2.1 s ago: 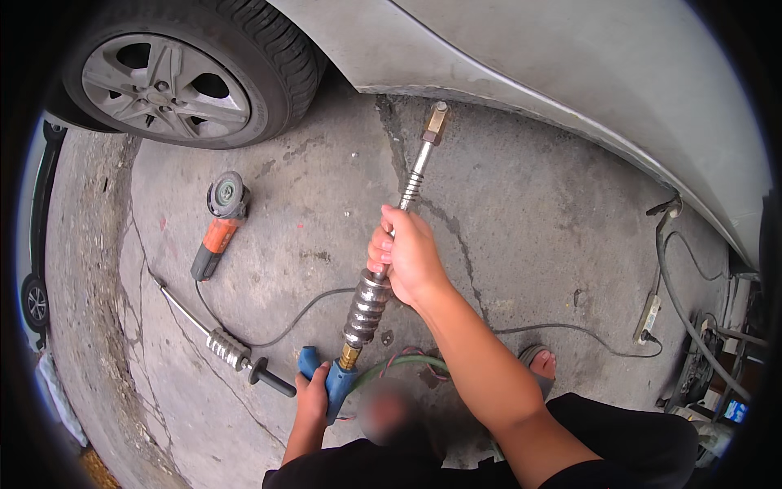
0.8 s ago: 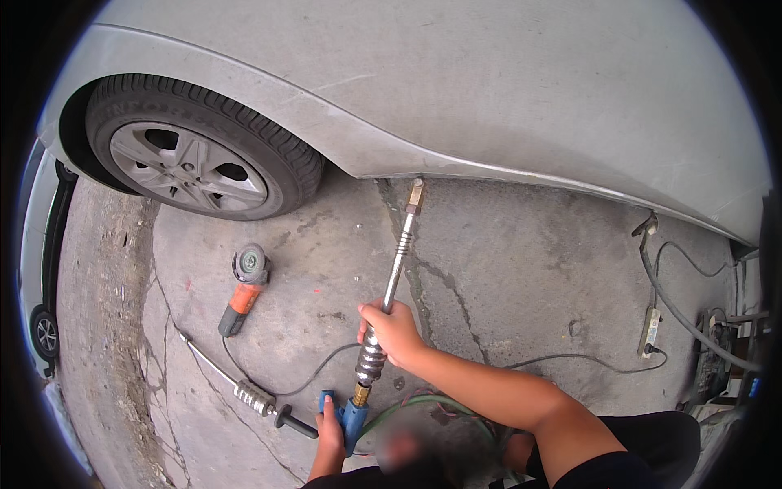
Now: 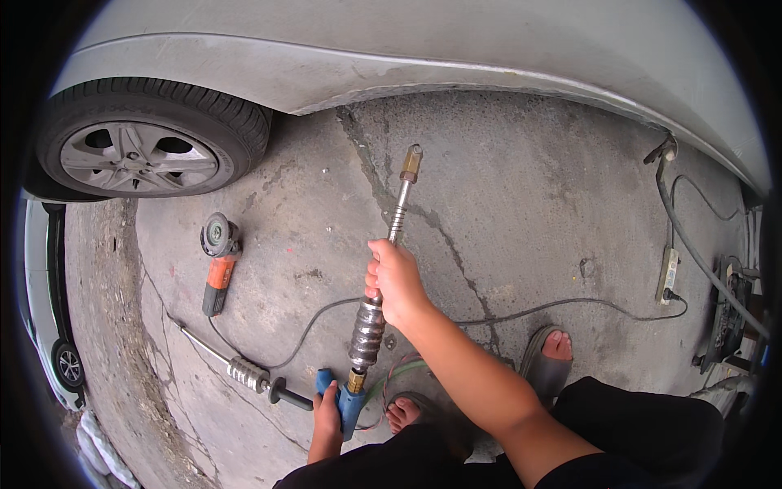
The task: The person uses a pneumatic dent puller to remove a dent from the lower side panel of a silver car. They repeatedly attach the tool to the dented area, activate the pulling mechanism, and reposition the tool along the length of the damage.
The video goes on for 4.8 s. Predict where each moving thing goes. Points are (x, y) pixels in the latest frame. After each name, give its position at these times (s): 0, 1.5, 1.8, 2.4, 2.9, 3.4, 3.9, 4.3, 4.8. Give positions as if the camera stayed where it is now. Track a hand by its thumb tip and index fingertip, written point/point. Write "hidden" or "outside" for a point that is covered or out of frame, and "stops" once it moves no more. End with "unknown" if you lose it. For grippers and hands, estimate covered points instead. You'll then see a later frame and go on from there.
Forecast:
slide-hammer dent puller with blue handle: (371, 313) (345, 291) (343, 272) (346, 290) (349, 289) (348, 295) (340, 290) (340, 284) (339, 291)
left hand: (328, 384)/(335, 388) (319, 372)/(330, 378) (320, 370)/(329, 379) (325, 373)/(331, 378) stops
right hand: (371, 244)/(381, 258) (317, 239)/(327, 232) (311, 221)/(322, 225) (324, 215)/(344, 236) (328, 219)/(340, 237) (323, 230)/(337, 244) (311, 227)/(320, 239) (302, 234)/(313, 233) (313, 214)/(321, 237)

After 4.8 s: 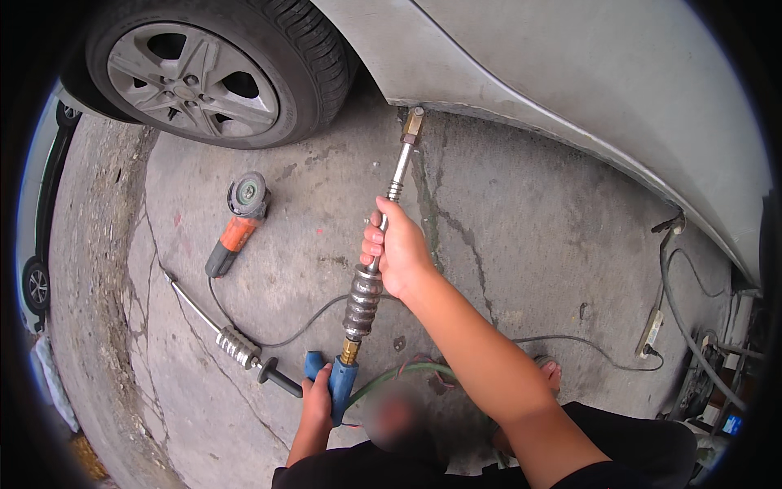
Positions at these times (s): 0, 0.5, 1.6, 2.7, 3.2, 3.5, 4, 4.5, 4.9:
right hand: (375, 201)/(378, 225) (380, 211)/(389, 227) (371, 203)/(380, 213) (370, 205)/(373, 219) (368, 206)/(375, 219) (364, 206)/(370, 219) (349, 243)/(359, 251) (390, 198)/(399, 222) (362, 202)/(368, 218)

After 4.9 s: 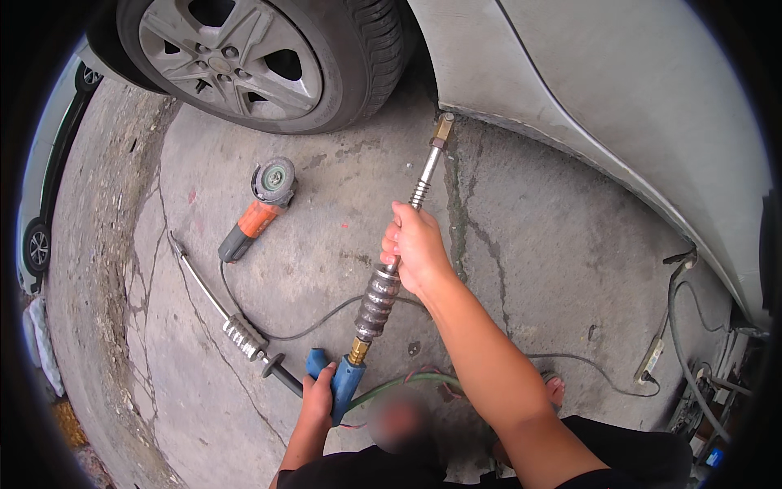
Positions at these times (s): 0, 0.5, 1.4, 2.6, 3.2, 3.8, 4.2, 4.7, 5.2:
slide-hammer dent puller with blue handle: (385, 282) (382, 282) (389, 283) (385, 279) (382, 284) (396, 295) (386, 285) stops
right hand: (395, 205)/(399, 221) (388, 203)/(393, 219) (400, 191)/(416, 217) (386, 209)/(393, 226) (369, 238)/(376, 248) (412, 225)/(417, 236) (399, 215)/(400, 224) (400, 215)/(405, 222) (392, 223)/(394, 226)

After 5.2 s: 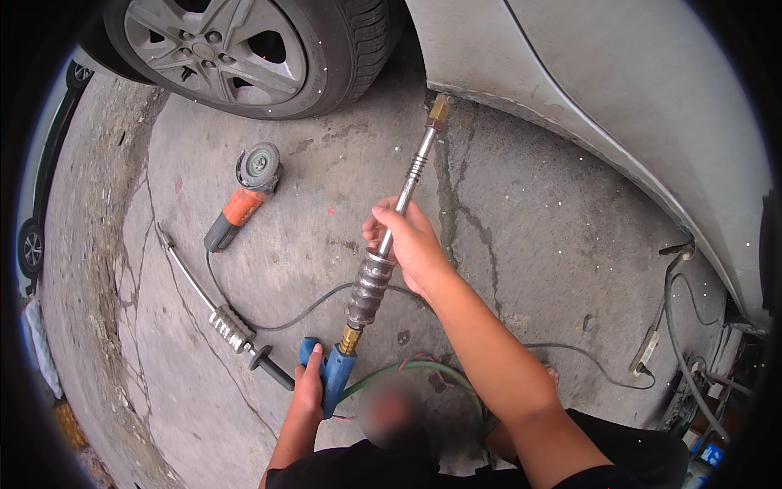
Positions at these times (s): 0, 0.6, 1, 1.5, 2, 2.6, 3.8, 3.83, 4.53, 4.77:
slide-hammer dent puller with blue handle: (375, 269) (371, 280) (379, 272) (383, 288) (381, 276) (397, 280) (450, 337) (459, 346) (463, 287) (451, 286)
left hand: (313, 349)/(324, 361) (322, 351)/(322, 363) (320, 354)/(327, 363) (317, 364)/(316, 369) (312, 356)/(311, 361) (323, 353)/(319, 360) (345, 371)/(321, 364) (350, 372)/(325, 364) (348, 337)/(317, 345) (343, 341)/(316, 350)
right hand: (378, 208)/(380, 211) (356, 239)/(369, 245) (406, 190)/(416, 218) (413, 222)/(407, 232) (416, 212)/(400, 213) (442, 215)/(426, 224) (498, 293)/(494, 301) (506, 297)/(502, 306) (524, 240)/(520, 254) (512, 234)/(511, 252)

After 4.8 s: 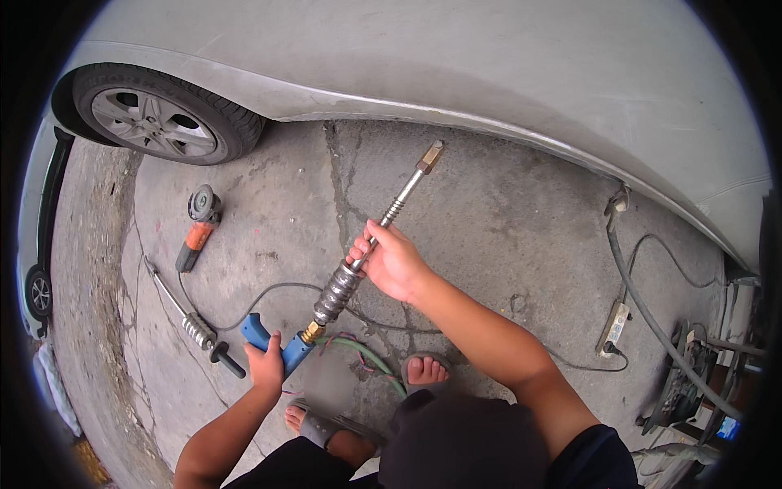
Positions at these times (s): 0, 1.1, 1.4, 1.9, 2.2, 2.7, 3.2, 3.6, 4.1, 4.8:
slide-hammer dent puller with blue handle: (346, 278) (376, 279) (331, 283) (340, 277) (352, 292) (348, 289) (270, 265) (275, 255) stops
left hand: (275, 333)/(261, 344) (291, 267)/(271, 266) (278, 267)/(273, 269) (274, 252)/(270, 257) (278, 254)/(269, 259) (277, 254)/(267, 259) (239, 296)/(246, 310) (242, 296)/(248, 310) stops
right hand: (371, 221)/(372, 238) (429, 234)/(427, 255) (372, 253)/(359, 273) (395, 261)/(397, 269) (414, 281)/(416, 287) (412, 274)/(417, 279) (324, 193)/(310, 211) (317, 188)/(307, 205) (308, 193)/(302, 210) (308, 189)/(302, 204)

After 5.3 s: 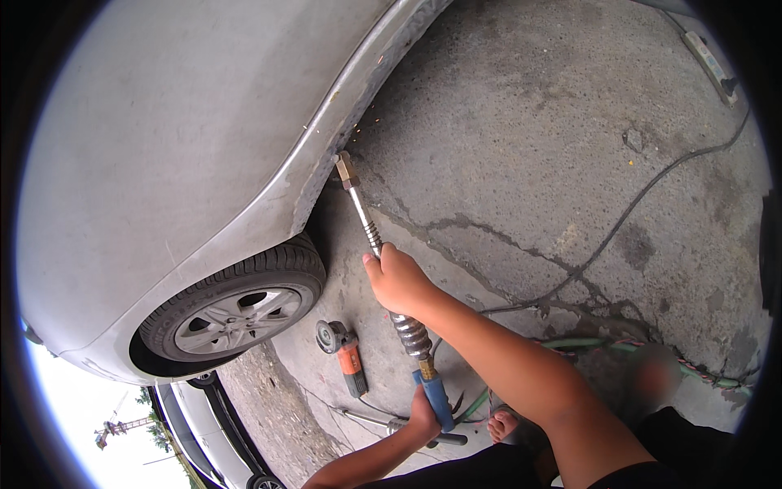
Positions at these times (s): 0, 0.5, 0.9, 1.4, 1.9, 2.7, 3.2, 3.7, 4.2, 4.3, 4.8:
slide-hammer dent puller with blue handle: (406, 322) (404, 291) (413, 312) (422, 311) (396, 309) (402, 304) (418, 334) (429, 335) (479, 310) (469, 312) (466, 302)
left hand: (420, 379)/(437, 386) (419, 374)/(443, 379) (424, 372)/(443, 377) (423, 380)/(439, 388) (406, 377)/(421, 388) (411, 371)/(427, 382) (422, 381)/(436, 395) (420, 400)/(433, 408) (424, 363)/(420, 361) (417, 379)/(427, 376) (433, 373)/(431, 387)
right hand: (365, 257)/(381, 266) (368, 253)/(377, 263) (369, 261)/(385, 271) (387, 257)/(399, 269) (361, 252)/(373, 263) (362, 266)/(378, 266) (378, 305)/(389, 308) (390, 307)/(399, 310) (498, 256)/(458, 221) (434, 239)/(448, 265) (439, 244)/(445, 272)

